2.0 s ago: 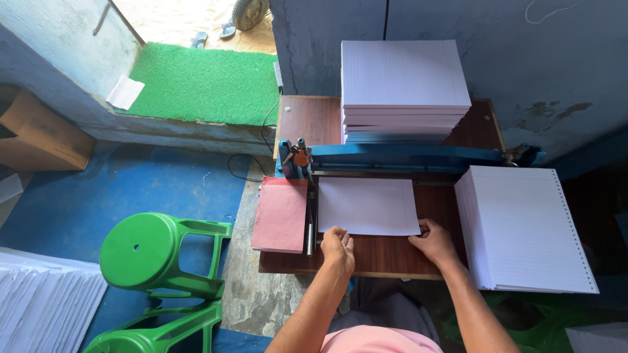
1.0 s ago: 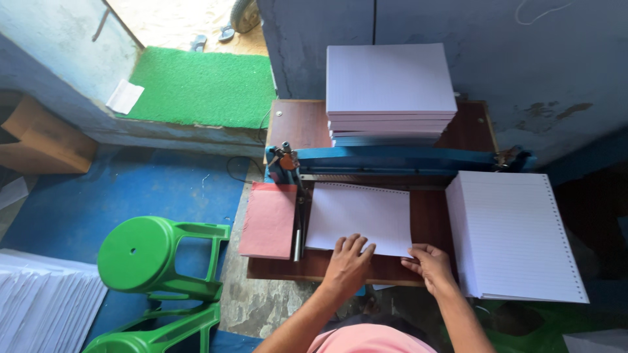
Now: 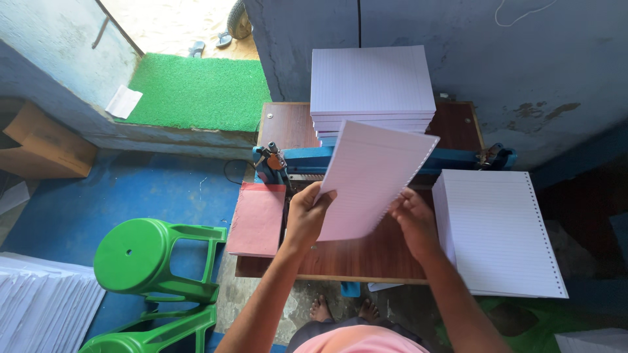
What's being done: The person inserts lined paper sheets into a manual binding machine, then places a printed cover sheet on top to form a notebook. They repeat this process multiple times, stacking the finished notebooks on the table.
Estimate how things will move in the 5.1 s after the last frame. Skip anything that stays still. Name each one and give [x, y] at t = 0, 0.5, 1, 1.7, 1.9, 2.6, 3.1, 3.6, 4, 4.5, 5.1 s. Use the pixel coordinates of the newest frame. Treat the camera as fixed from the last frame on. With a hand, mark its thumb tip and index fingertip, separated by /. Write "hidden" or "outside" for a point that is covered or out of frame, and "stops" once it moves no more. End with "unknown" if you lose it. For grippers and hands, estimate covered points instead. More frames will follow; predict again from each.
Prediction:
thin batch of lined paper sheets: [371, 179] [428, 204] [494, 233] [495, 235] [493, 234] [488, 232] [495, 227] stops
left hand: [335, 192]/[338, 183] [388, 206]/[387, 201] [450, 230]/[439, 228] [436, 231]/[438, 229] [437, 236]/[435, 235] [434, 240]/[431, 229] [410, 210]/[401, 197] [382, 201]/[375, 191] [375, 194]/[370, 186] [378, 188]/[373, 181] [358, 95]/[365, 101]
right hand: [392, 203]/[395, 191] [472, 209]/[469, 207] [529, 235]/[534, 231] [524, 234]/[533, 226] [522, 234]/[530, 225] [517, 234]/[525, 225] [455, 164]/[463, 151] [382, 114]/[385, 105] [383, 110]/[390, 110] stops

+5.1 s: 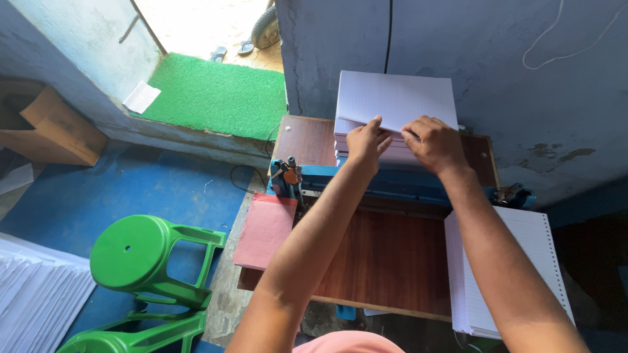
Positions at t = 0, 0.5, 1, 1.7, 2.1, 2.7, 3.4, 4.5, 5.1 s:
thin batch of lined paper sheets: [397, 101] [398, 107] [389, 134] [374, 223] [363, 246] [360, 227] [352, 227] [348, 225] [353, 228]
left hand: [376, 119]/[381, 125] [372, 129]/[377, 132] [357, 161]/[363, 168] [342, 252]/[348, 258] [337, 268]/[341, 273] [338, 243]/[341, 247] [328, 246]/[332, 250] [332, 240]/[328, 244] [334, 250]/[337, 250]
right hand: [402, 133]/[406, 132] [423, 141]/[423, 146] [432, 164]/[425, 165] [407, 262]/[405, 257] [396, 275]/[395, 277] [391, 244]/[388, 246] [382, 246]/[380, 249] [391, 241]/[391, 236] [393, 262]/[402, 239]

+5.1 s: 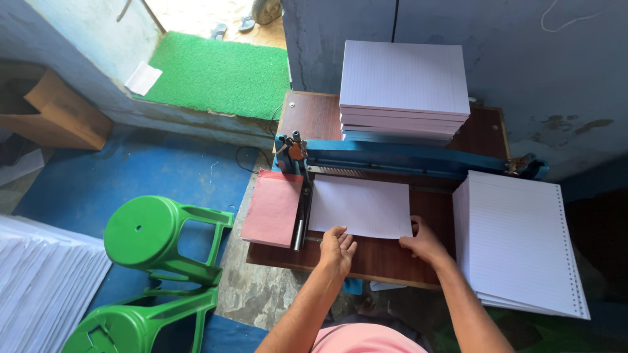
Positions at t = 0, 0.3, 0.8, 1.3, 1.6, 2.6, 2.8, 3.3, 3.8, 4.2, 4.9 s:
thin batch of lined paper sheets: [360, 206] [365, 207] [371, 209] [372, 208] [371, 209] [370, 208] [369, 211] [368, 213] [388, 201] [407, 195] [496, 239]
left hand: [341, 228]/[344, 229] [347, 228]/[349, 229] [354, 229]/[355, 231] [355, 230]/[355, 233] [355, 229]/[353, 233] [356, 241]/[357, 237] [364, 260]/[368, 242] [365, 240]/[376, 227] [366, 208]/[380, 193] [373, 185]/[377, 178] [465, 218]/[454, 216]
right hand: [400, 240]/[409, 217] [400, 238]/[413, 215] [405, 239]/[419, 217] [405, 238]/[420, 217] [404, 238]/[419, 217] [412, 228]/[412, 225] [411, 238]/[412, 235] [417, 243]/[416, 240] [413, 216]/[421, 204] [448, 212]/[447, 205] [541, 248]/[544, 243]

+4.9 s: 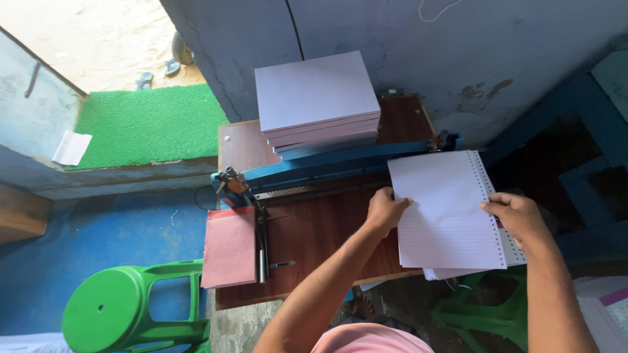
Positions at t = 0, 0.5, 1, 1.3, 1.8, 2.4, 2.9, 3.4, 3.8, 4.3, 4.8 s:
thin batch of lined paper sheets: [444, 210] [455, 208] [458, 211] [460, 212] [462, 213] [465, 218] [469, 222] [468, 223] [466, 219] stops
left hand: [412, 199]/[403, 200] [408, 205]/[410, 199] [414, 211]/[415, 206] [434, 216]/[421, 209] [445, 224]/[422, 215] [429, 183]/[419, 161] [434, 180]/[413, 184] [438, 185]/[418, 177] [422, 189]/[387, 171] [439, 195]/[393, 188] [429, 193]/[411, 187]
right hand: [483, 206]/[485, 200] [491, 207]/[496, 197] [494, 201]/[501, 202] [492, 184]/[488, 194] [490, 186]/[492, 190] [526, 236]/[548, 255] [518, 256]/[489, 257] [532, 257]/[506, 264] [540, 203]/[545, 205] [491, 173]/[477, 183] [479, 175]/[474, 183]

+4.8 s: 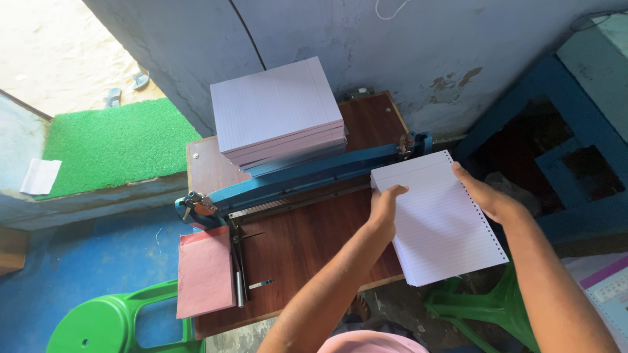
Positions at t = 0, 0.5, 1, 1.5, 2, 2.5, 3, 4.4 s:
thin batch of lined paper sheets: [438, 216] [425, 214] stops
thin batch of lined paper sheets: [274, 103] [274, 103] [274, 103] [276, 97] [280, 94] [276, 92] [276, 94] [298, 214]
left hand: [406, 190]/[389, 184] [373, 185]/[370, 185] [328, 172]/[330, 173] [304, 174]/[309, 174] [306, 169]/[310, 168] [300, 146]/[306, 144] [273, 115]/[280, 118] [291, 249]/[300, 256]
right hand: [453, 167]/[451, 173] [430, 140]/[440, 128] [320, 127]/[318, 113] [317, 118]/[318, 115] [321, 113]/[323, 112] [318, 107]/[321, 108] [318, 115]/[318, 114] [353, 237]/[348, 236]

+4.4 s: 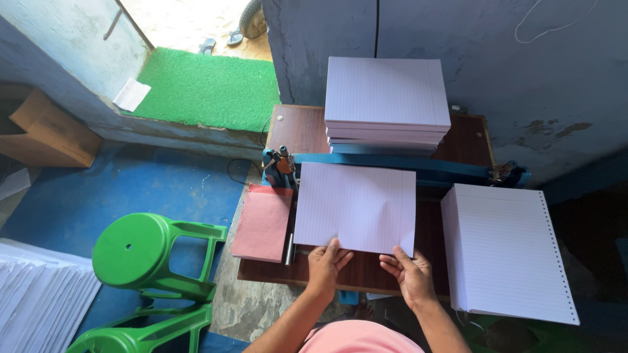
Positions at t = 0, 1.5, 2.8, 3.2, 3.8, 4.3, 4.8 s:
right hand: [398, 249]/[393, 247] [389, 236]/[389, 238] [405, 233]/[404, 229] stops

